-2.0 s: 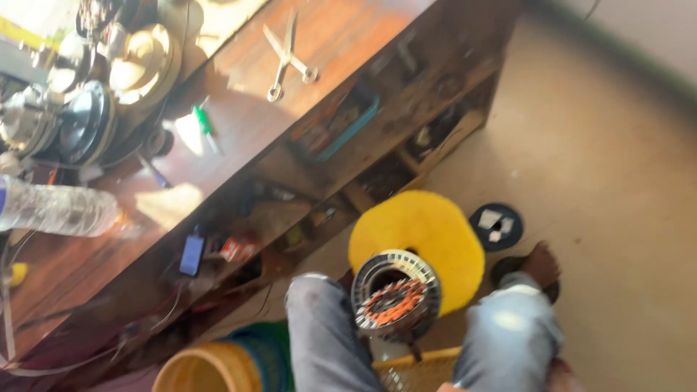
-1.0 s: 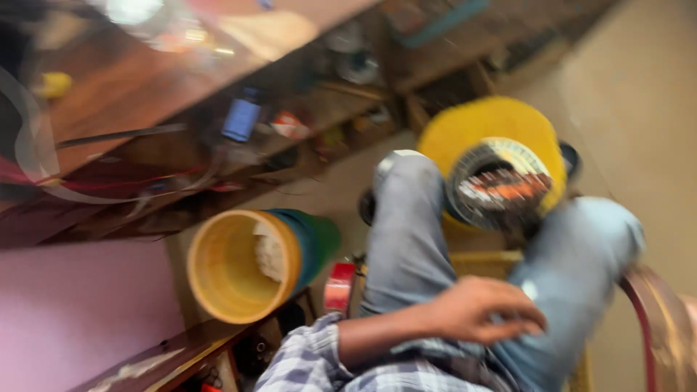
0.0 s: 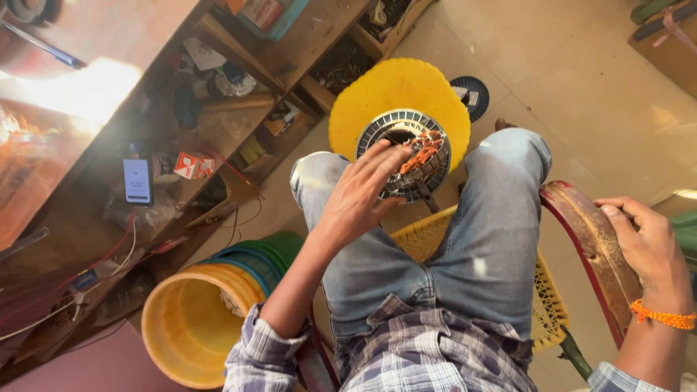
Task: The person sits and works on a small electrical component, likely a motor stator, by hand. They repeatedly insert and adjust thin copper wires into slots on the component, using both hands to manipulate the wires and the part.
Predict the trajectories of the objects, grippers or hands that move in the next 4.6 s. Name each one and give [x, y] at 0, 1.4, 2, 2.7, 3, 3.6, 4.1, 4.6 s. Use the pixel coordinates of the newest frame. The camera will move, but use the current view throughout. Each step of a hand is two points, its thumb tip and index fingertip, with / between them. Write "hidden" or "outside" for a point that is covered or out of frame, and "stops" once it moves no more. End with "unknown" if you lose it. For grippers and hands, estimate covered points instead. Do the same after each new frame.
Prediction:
motor stator with copper windings and shaft: [415, 163] [412, 164] [430, 169] [426, 165] [429, 166] [404, 171] [393, 171] [388, 176]
left hand: [402, 203]/[407, 152] [406, 173]/[406, 146] [389, 171]/[393, 151] [386, 166]/[388, 146] [393, 170]/[395, 152] [413, 176]/[410, 148] [413, 174]/[410, 145] [408, 175]/[410, 157]
right hand: [611, 209]/[602, 207] [417, 185]/[419, 173] [406, 195]/[411, 188] [393, 194]/[399, 187] [421, 187]/[421, 190] [450, 191]/[448, 187] [435, 162]/[429, 154] [427, 145]/[418, 137]

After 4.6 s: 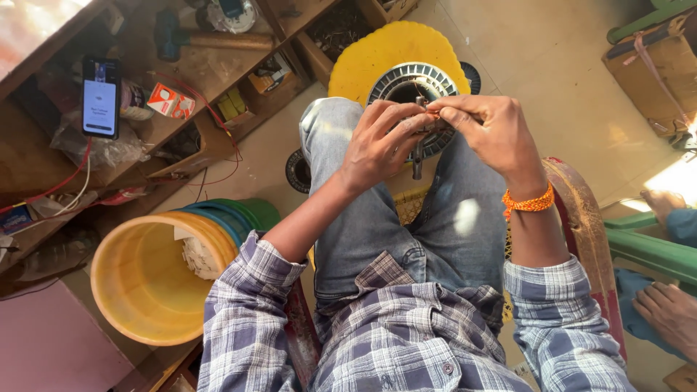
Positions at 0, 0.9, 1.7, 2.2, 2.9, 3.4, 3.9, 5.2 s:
left hand: [421, 138]/[429, 116] [413, 112]/[415, 112] [407, 113]/[410, 110] [418, 137]/[427, 104] [423, 137]/[423, 102] [419, 103]/[423, 103] [406, 115]/[413, 102] [430, 105]/[421, 89]
right hand: [445, 108]/[437, 99] [451, 128]/[450, 115] [406, 156]/[402, 148] [469, 138]/[471, 136] [431, 90]/[435, 83] [437, 101]/[444, 97] [411, 155]/[413, 156] [430, 76]/[433, 74]

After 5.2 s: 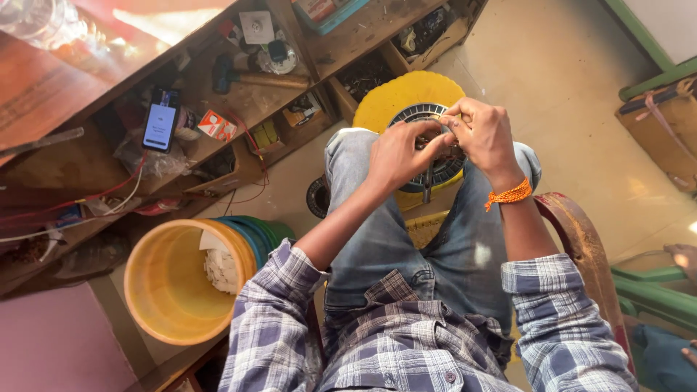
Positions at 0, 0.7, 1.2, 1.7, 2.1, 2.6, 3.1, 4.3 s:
left hand: [445, 141]/[438, 128] [426, 142]/[431, 144] [429, 161]/[433, 140] [435, 168]/[437, 141] [436, 164]/[438, 136] [442, 138]/[444, 139] [419, 140]/[426, 136] [440, 167]/[441, 136]
right hand: [447, 116]/[449, 116] [438, 151]/[444, 150] [431, 181]/[434, 180] [479, 167]/[486, 165] [450, 119]/[455, 119] [453, 125]/[458, 124] [420, 182]/[422, 183] [447, 120]/[454, 120]

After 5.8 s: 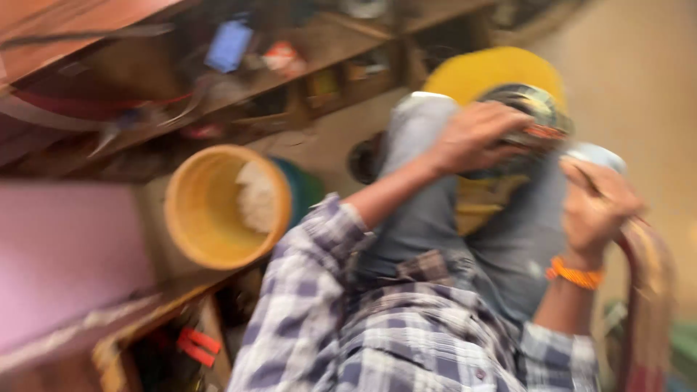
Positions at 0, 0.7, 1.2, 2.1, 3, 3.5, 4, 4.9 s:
motor stator with copper windings and shaft: [525, 136] [515, 133] [530, 145] [536, 146] [511, 142] [514, 136] [517, 139] [511, 140]
left hand: [522, 154]/[528, 123] [478, 112]/[468, 85] [300, 45]/[284, 34] [385, 66]/[388, 57] [538, 127]/[549, 70] [507, 131]/[543, 69] [509, 156]/[524, 123] [526, 128]/[521, 123]
right hand: [569, 169]/[567, 167] [548, 118]/[550, 117] [567, 134]/[567, 138] [573, 137]/[572, 140] [546, 108]/[552, 109] [494, 152]/[501, 151] [528, 167]/[532, 163] [539, 112]/[547, 112]

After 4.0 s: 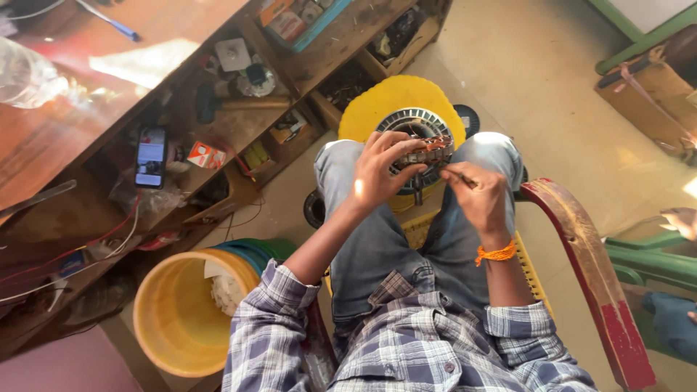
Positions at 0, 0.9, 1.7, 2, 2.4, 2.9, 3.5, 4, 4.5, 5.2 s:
left hand: [423, 169]/[421, 139] [428, 140]/[425, 136] [409, 169]/[407, 145] [419, 169]/[411, 142] [421, 167]/[410, 142] [414, 142]/[416, 144] [399, 147]/[404, 145] [406, 147]/[408, 143] [423, 168]/[425, 140] [431, 155]/[422, 134]
right hand: [445, 171]/[446, 167] [431, 124]/[437, 121] [421, 185]/[419, 183] [452, 161]/[455, 157] [425, 130]/[427, 128] [430, 127]/[437, 125] [431, 160]/[431, 154] [413, 176]/[411, 171] [448, 173]/[449, 169] [429, 125]/[431, 121]

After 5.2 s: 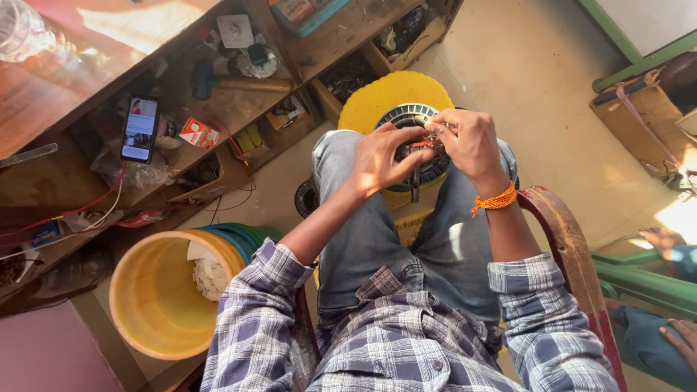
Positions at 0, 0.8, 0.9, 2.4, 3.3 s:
left hand: [430, 154]/[423, 132] [398, 138]/[403, 140] [399, 138]/[405, 139] [391, 143]/[411, 139] [419, 164]/[417, 136]
right hand: [431, 124]/[433, 121] [409, 173]/[412, 172] [410, 177]/[412, 176] [417, 190]/[416, 189] [444, 145]/[445, 140]

